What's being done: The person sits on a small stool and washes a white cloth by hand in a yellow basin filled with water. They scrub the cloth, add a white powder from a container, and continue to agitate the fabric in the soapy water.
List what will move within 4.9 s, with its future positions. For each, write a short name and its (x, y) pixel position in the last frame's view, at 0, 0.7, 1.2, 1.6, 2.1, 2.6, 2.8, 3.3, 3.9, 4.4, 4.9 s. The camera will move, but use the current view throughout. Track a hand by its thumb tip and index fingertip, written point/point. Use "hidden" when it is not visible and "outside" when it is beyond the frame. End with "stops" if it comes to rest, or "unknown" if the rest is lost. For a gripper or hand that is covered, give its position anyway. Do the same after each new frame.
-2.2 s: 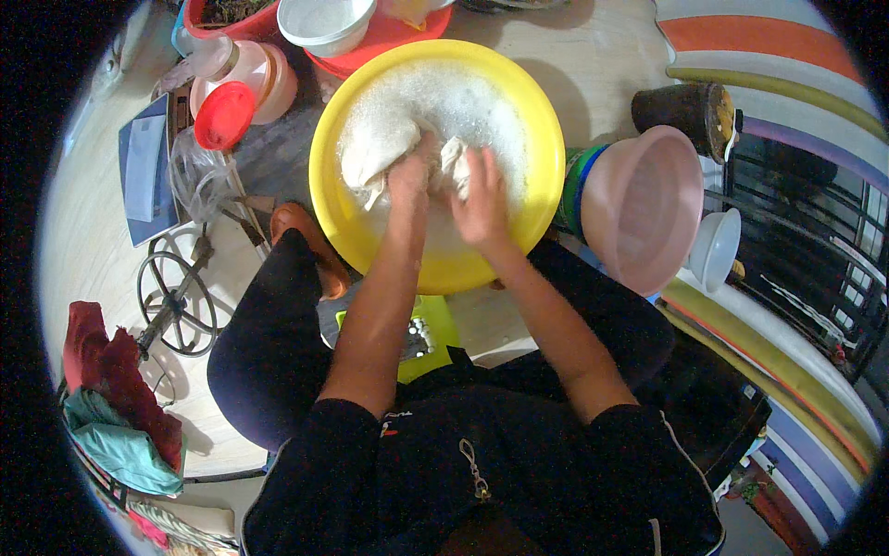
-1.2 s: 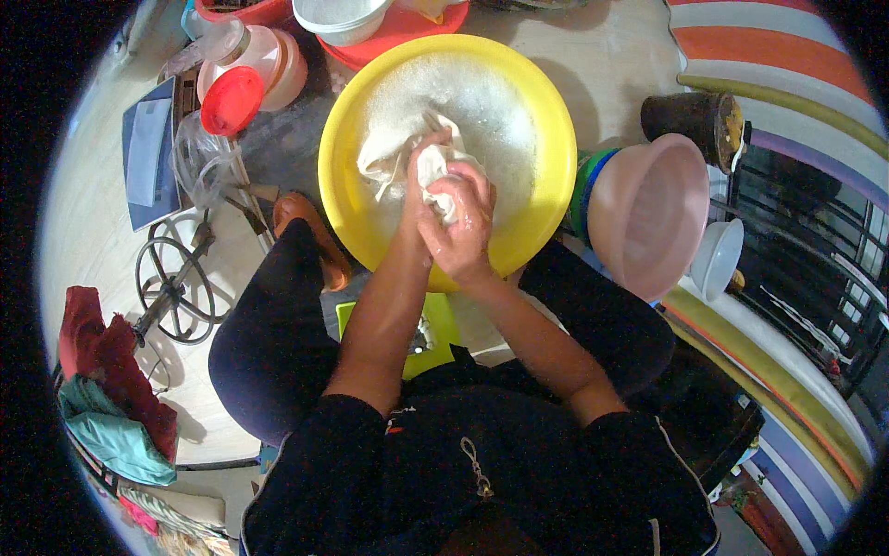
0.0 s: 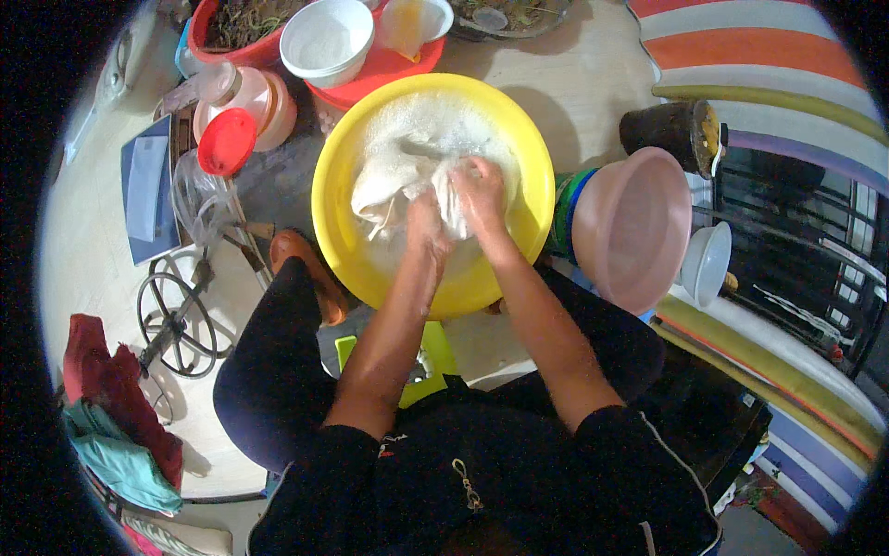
white cloth: (414, 186) (402, 194) (391, 178) (413, 184) (396, 193) (407, 174) (408, 176) (372, 184) (385, 184) (410, 184) (390, 186)
left hand: (435, 184)/(450, 179) (418, 188)/(431, 183) (423, 173)/(413, 165) (406, 155)/(425, 153) (421, 178)/(431, 187) (405, 149)/(413, 146) (416, 156)/(413, 149) (410, 164)/(398, 160) (438, 170)/(422, 173) (438, 159)/(450, 162) (429, 189)/(439, 196)
right hand: (453, 172)/(467, 160) (415, 212)/(431, 195) (448, 226)/(451, 196) (461, 235)/(447, 207) (412, 235)/(428, 214) (459, 236)/(466, 235) (450, 238)/(461, 212) (452, 208)/(459, 191) (480, 189)/(465, 184) (435, 246)/(447, 223) (419, 219)/(436, 216)

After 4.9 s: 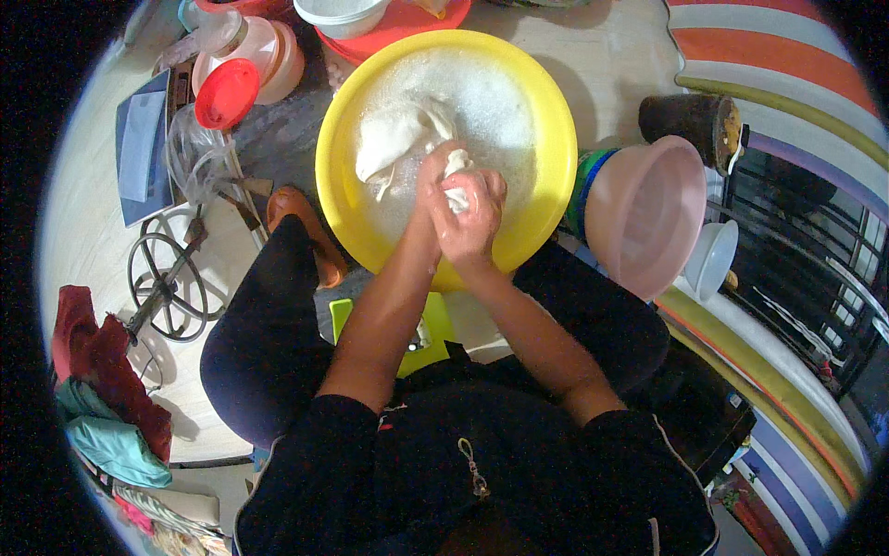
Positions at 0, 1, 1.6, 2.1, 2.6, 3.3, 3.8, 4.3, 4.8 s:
white cloth: (414, 142) (420, 146) (432, 141) (447, 155) (431, 145) (411, 150) (424, 142) (422, 140) (438, 157)
left hand: (453, 150)/(463, 158) (450, 149)/(466, 153) (465, 144)/(474, 145) (446, 130)/(456, 131) (467, 151)/(480, 153) (436, 144)/(449, 142) (460, 143)/(475, 145) (451, 133)/(462, 142) (457, 146)/(467, 149)
right hand: (443, 180)/(461, 179) (460, 179)/(476, 163) (496, 142)/(497, 145) (513, 153)/(508, 143) (471, 169)/(485, 155) (483, 168)/(486, 165) (476, 150)/(486, 147) (493, 148)/(497, 148) (483, 177)/(496, 162)

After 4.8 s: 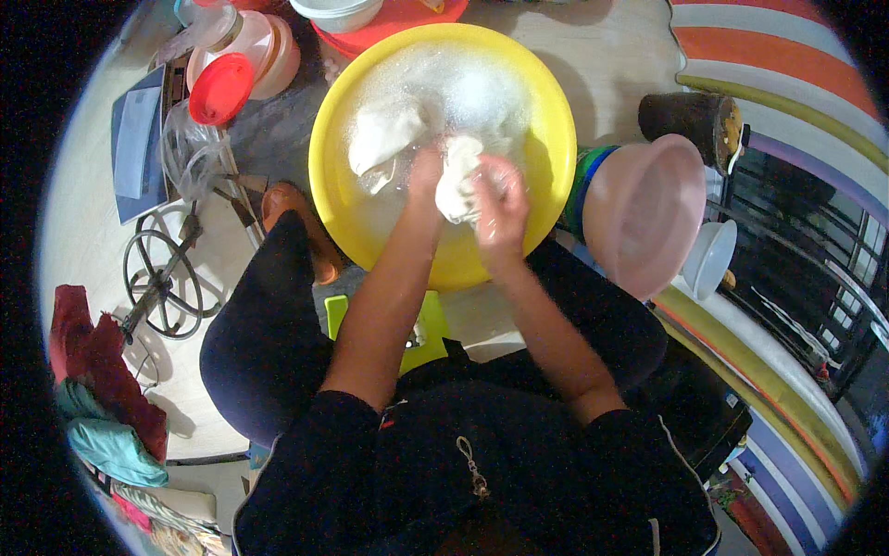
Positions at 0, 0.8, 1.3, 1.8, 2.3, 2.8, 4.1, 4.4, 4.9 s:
white cloth: (428, 153) (425, 141) (440, 144) (419, 143) (446, 138) (443, 143) (438, 155) (432, 160) (449, 146)
left hand: (448, 141)/(459, 145) (493, 168)/(484, 163) (418, 141)/(456, 144) (407, 155)/(422, 150) (430, 135)/(446, 134) (423, 123)/(415, 136) (413, 114)/(412, 111) (422, 133)/(406, 144) (428, 137)/(446, 136)
right hand: (474, 173)/(487, 157) (479, 154)/(494, 132) (482, 155)/(480, 135) (408, 218)/(424, 180) (457, 141)/(469, 151) (476, 160)/(482, 154) (466, 173)/(481, 156) (457, 164)/(468, 155) (448, 145)/(469, 138)

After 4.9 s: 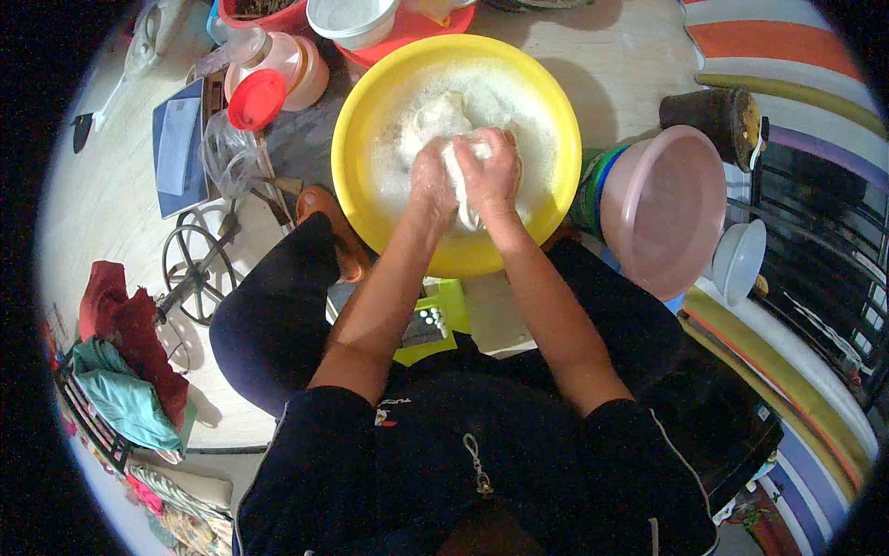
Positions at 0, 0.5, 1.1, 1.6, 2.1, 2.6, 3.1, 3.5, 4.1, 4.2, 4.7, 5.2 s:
white cloth: (458, 147) (461, 152) (458, 155) (465, 160) (468, 177) (447, 166) (471, 149) (480, 167) (475, 168) (464, 169) (482, 155) (488, 178)
left hand: (441, 140)/(457, 139) (453, 135)/(468, 137) (440, 119)/(453, 127) (444, 123)/(466, 125) (401, 160)/(459, 161) (431, 145)/(446, 130) (461, 143)/(447, 126) (415, 121)/(426, 124) (439, 125)/(462, 128) (429, 119)/(456, 130) (419, 111)/(431, 110) (420, 117)/(429, 123)
right hand: (456, 145)/(475, 138) (486, 146)/(491, 155) (462, 180)/(471, 159) (485, 167)/(501, 162) (481, 180)/(469, 140) (449, 192)/(469, 158) (477, 168)/(485, 126) (488, 140)/(478, 127) (480, 159)/(500, 124) (462, 193)/(480, 146) (499, 158)/(515, 139) (483, 144)/(481, 130)

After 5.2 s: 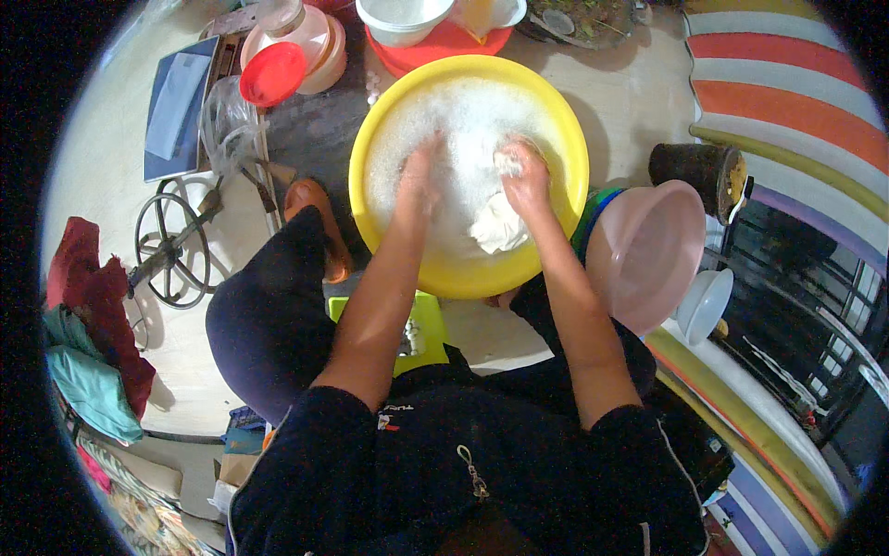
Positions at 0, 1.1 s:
white cloth: (497, 203) (476, 171)
right hand: (500, 169)/(500, 155) (502, 166)/(518, 149)

